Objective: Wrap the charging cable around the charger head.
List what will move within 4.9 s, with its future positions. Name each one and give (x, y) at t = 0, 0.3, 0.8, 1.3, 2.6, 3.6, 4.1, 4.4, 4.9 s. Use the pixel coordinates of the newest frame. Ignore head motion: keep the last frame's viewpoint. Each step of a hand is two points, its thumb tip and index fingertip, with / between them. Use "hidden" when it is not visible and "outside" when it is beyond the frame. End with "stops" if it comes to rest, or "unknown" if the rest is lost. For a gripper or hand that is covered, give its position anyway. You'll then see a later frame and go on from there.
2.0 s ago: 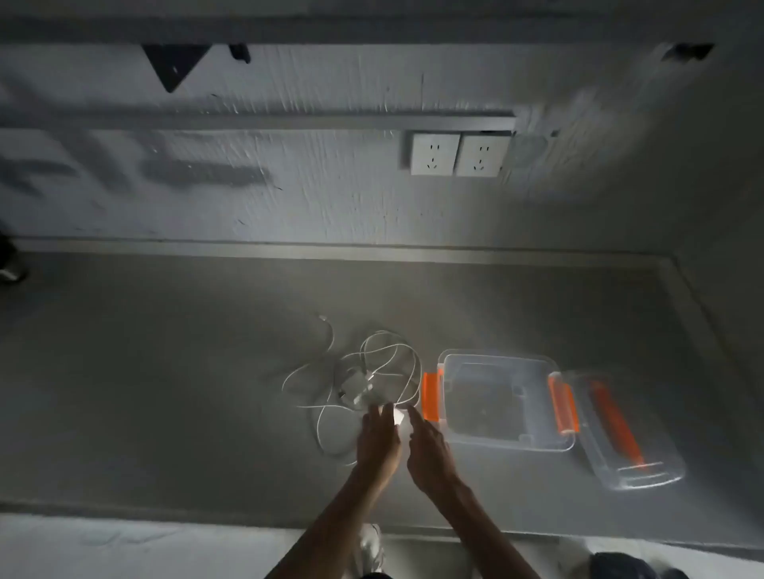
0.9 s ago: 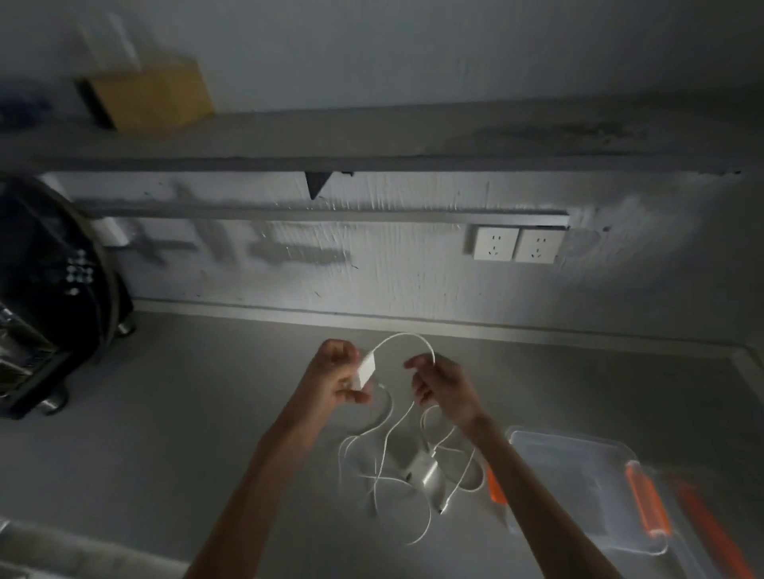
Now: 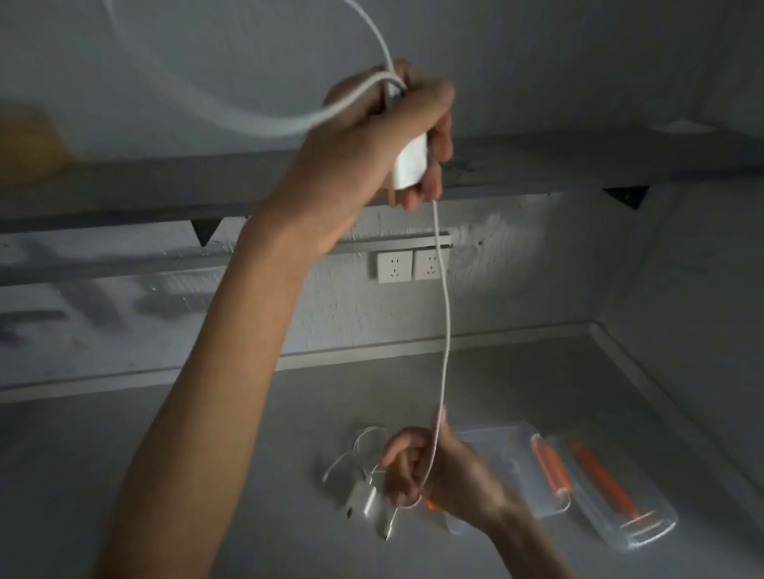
small white charger with cable: (408, 158) (462, 315) (570, 338) (569, 279) (535, 273) (627, 300) (525, 264) (600, 305) (574, 275)
left hand: (443, 100)/(441, 131) (500, 300)/(477, 300) (589, 322)/(565, 321) (595, 275)/(587, 274) (532, 281)/(532, 254) (617, 299)/(626, 269) (514, 269)/(516, 246) (563, 316)/(573, 289) (570, 282)/(573, 244)
right hand: (428, 414)/(378, 468) (611, 284)/(572, 308) (573, 339)/(569, 346) (574, 299)/(555, 325) (541, 333)/(519, 369) (624, 242)/(610, 245) (587, 408)/(562, 390) (673, 252)/(652, 259) (566, 312)/(562, 341)

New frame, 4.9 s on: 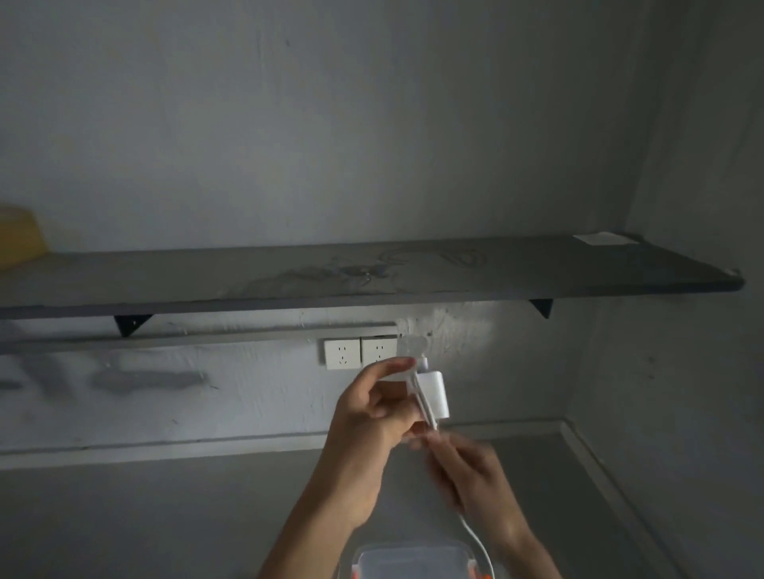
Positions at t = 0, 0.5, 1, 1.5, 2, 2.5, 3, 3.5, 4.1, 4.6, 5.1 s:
small white charger with cable: (430, 395) (444, 449) (429, 409) (459, 445) (437, 400) (455, 420) (445, 404) (482, 471) (431, 419) (482, 464) (477, 472)
left hand: (418, 404)/(421, 365) (430, 449)/(444, 420) (414, 418)/(417, 381) (452, 438)/(458, 413) (420, 412)/(430, 373) (447, 421)/(455, 392) (445, 409)/(436, 383) (485, 472)/(494, 439) (431, 419)/(434, 389) (481, 460)/(496, 423) (467, 470)/(475, 409)
right hand: (428, 432)/(420, 465) (469, 390)/(467, 393) (437, 446)/(430, 486) (467, 405)/(466, 408) (435, 470)/(433, 488) (471, 492)/(468, 484) (479, 472)/(470, 473) (509, 330)/(497, 339) (484, 496)/(470, 483) (504, 400)/(500, 399) (478, 409)/(473, 418)

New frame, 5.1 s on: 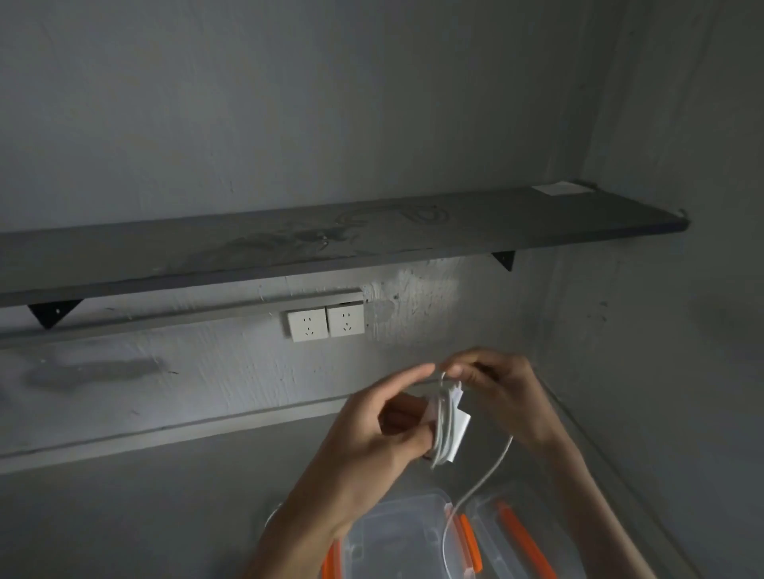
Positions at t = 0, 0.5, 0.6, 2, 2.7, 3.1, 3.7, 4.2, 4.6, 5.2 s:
small white charger with cable: (448, 430) (403, 385) (426, 408) (472, 462) (424, 443) (417, 468) (418, 486) (422, 507) (419, 496) (413, 490)
left hand: (438, 429)/(443, 368) (400, 388)/(392, 362) (417, 412)/(416, 384) (466, 461)/(473, 421) (396, 433)/(410, 410) (439, 505)/(431, 429) (448, 513)/(426, 467) (424, 522)/(411, 490) (422, 502)/(416, 470) (412, 492)/(414, 461)
right hand: (447, 368)/(442, 376) (446, 483)/(429, 466) (479, 438)/(464, 423) (482, 382)/(473, 379) (418, 469)/(420, 420) (427, 505)/(430, 442) (428, 509)/(431, 461) (430, 524)/(433, 485) (414, 521)/(428, 479) (441, 441)/(433, 434)

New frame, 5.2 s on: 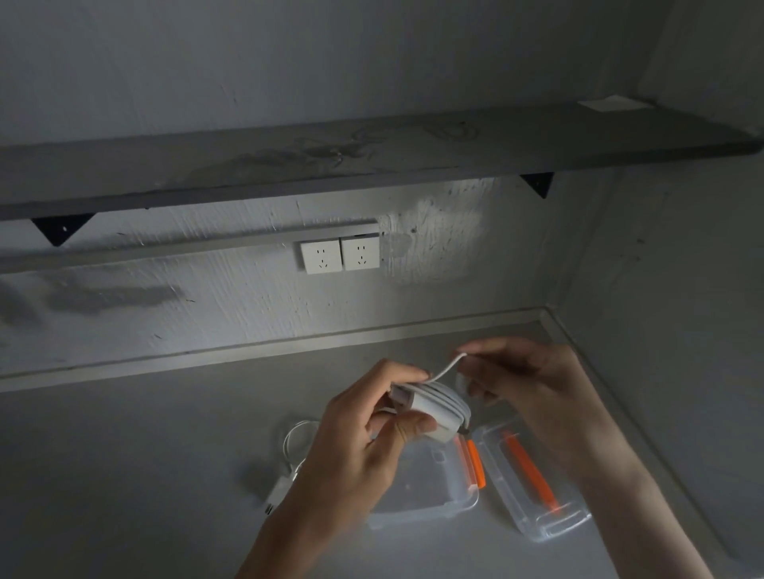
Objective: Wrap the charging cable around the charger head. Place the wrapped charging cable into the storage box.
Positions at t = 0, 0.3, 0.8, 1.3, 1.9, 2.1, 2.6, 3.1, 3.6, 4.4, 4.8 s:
small white charger with cable: (431, 411) (427, 402) (405, 399) (383, 375) (311, 388) (303, 404) (315, 412) (425, 416) (454, 454) (385, 468) (378, 468)
left hand: (429, 413)/(433, 384) (429, 407)/(427, 378) (409, 400)/(402, 374) (390, 390)/(386, 354) (321, 397)/(306, 373) (300, 404)/(292, 379) (321, 413)/(312, 389) (428, 412)/(415, 404) (459, 444)/(439, 460) (359, 485)/(342, 460) (356, 493)/(347, 446)
right hand: (461, 367)/(453, 359) (441, 359)/(435, 359) (437, 367)/(426, 387) (394, 381)/(383, 351) (360, 402)/(356, 400) (345, 417)/(355, 406) (368, 415)/(371, 418) (460, 419)/(454, 411) (466, 441)/(466, 428) (381, 462)/(383, 462) (375, 483)/(372, 467)

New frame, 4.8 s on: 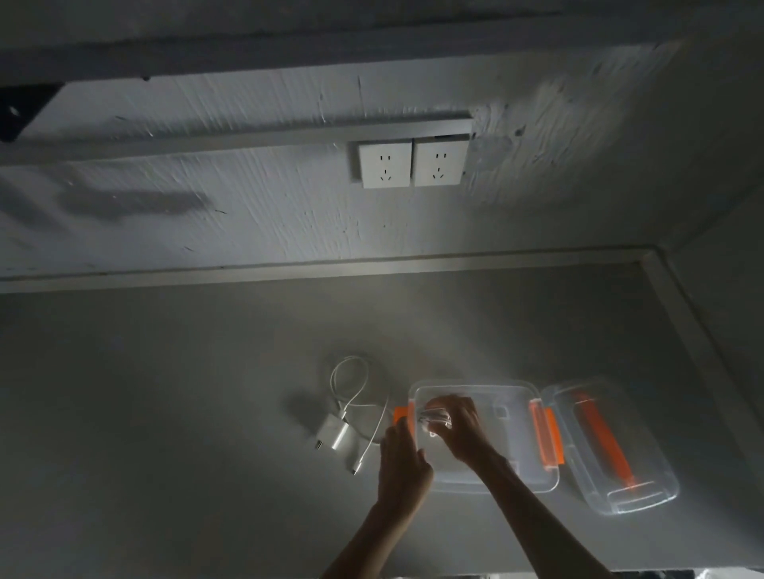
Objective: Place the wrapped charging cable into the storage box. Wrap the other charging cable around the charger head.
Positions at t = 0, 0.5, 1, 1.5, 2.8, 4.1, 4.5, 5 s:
small white charger with cable: (434, 419) (442, 425) (456, 433) (444, 419) (438, 426) stops
large white charger with cable: (334, 432) (334, 432) (334, 432) (334, 432) (334, 432) (335, 429) (243, 434) hidden
clear storage box with orange latches: (481, 436) (492, 448) (490, 448) (485, 439) (481, 435) stops
left hand: (415, 454)/(406, 401) (425, 442)/(414, 419) (428, 447)/(433, 427) (419, 488)/(430, 427) (409, 454)/(424, 423) (336, 439)/(324, 415) (228, 413)/(263, 436) unknown
right hand: (431, 435)/(428, 417) (453, 437)/(445, 403) (446, 446)/(451, 434) (454, 420)/(455, 417) (438, 412)/(455, 415) (358, 426)/(358, 382) (280, 380)/(284, 388) (440, 378)/(427, 400)

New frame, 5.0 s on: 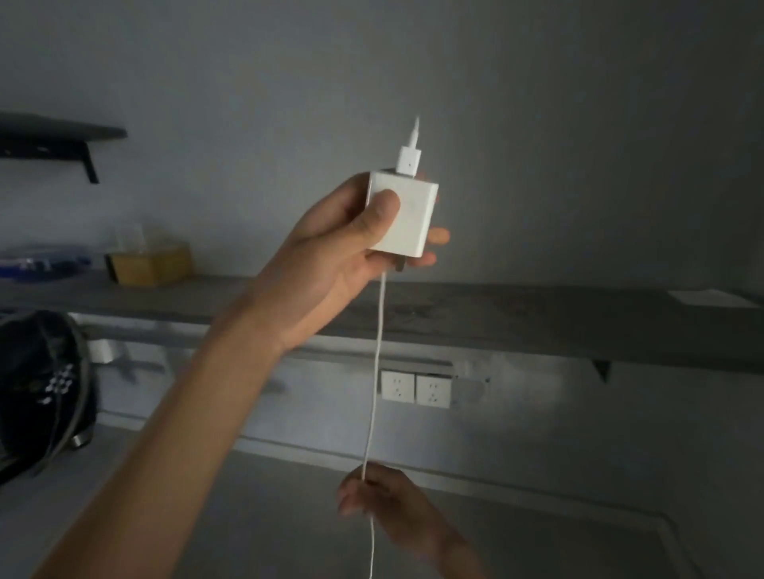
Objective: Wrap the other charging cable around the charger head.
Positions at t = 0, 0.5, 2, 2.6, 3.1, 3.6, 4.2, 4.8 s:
large white charger with cable: (401, 215) (624, 318) (483, 401) (458, 359) (489, 423) (477, 345) (513, 477) (483, 459)
left hand: (390, 197)/(424, 191) (608, 309)/(625, 295) (477, 386)/(497, 374) (465, 356)/(467, 362) (485, 411)/(503, 413) (467, 350)/(481, 352) (505, 464)/(521, 469) (484, 450)/(491, 453)
right hand: (356, 489)/(347, 504) (630, 333)/(660, 266) (506, 335)/(499, 331) (474, 462)/(468, 446) (517, 342)/(510, 334) (482, 459)/(465, 448) (533, 392)/(528, 393) (546, 505)/(523, 476)

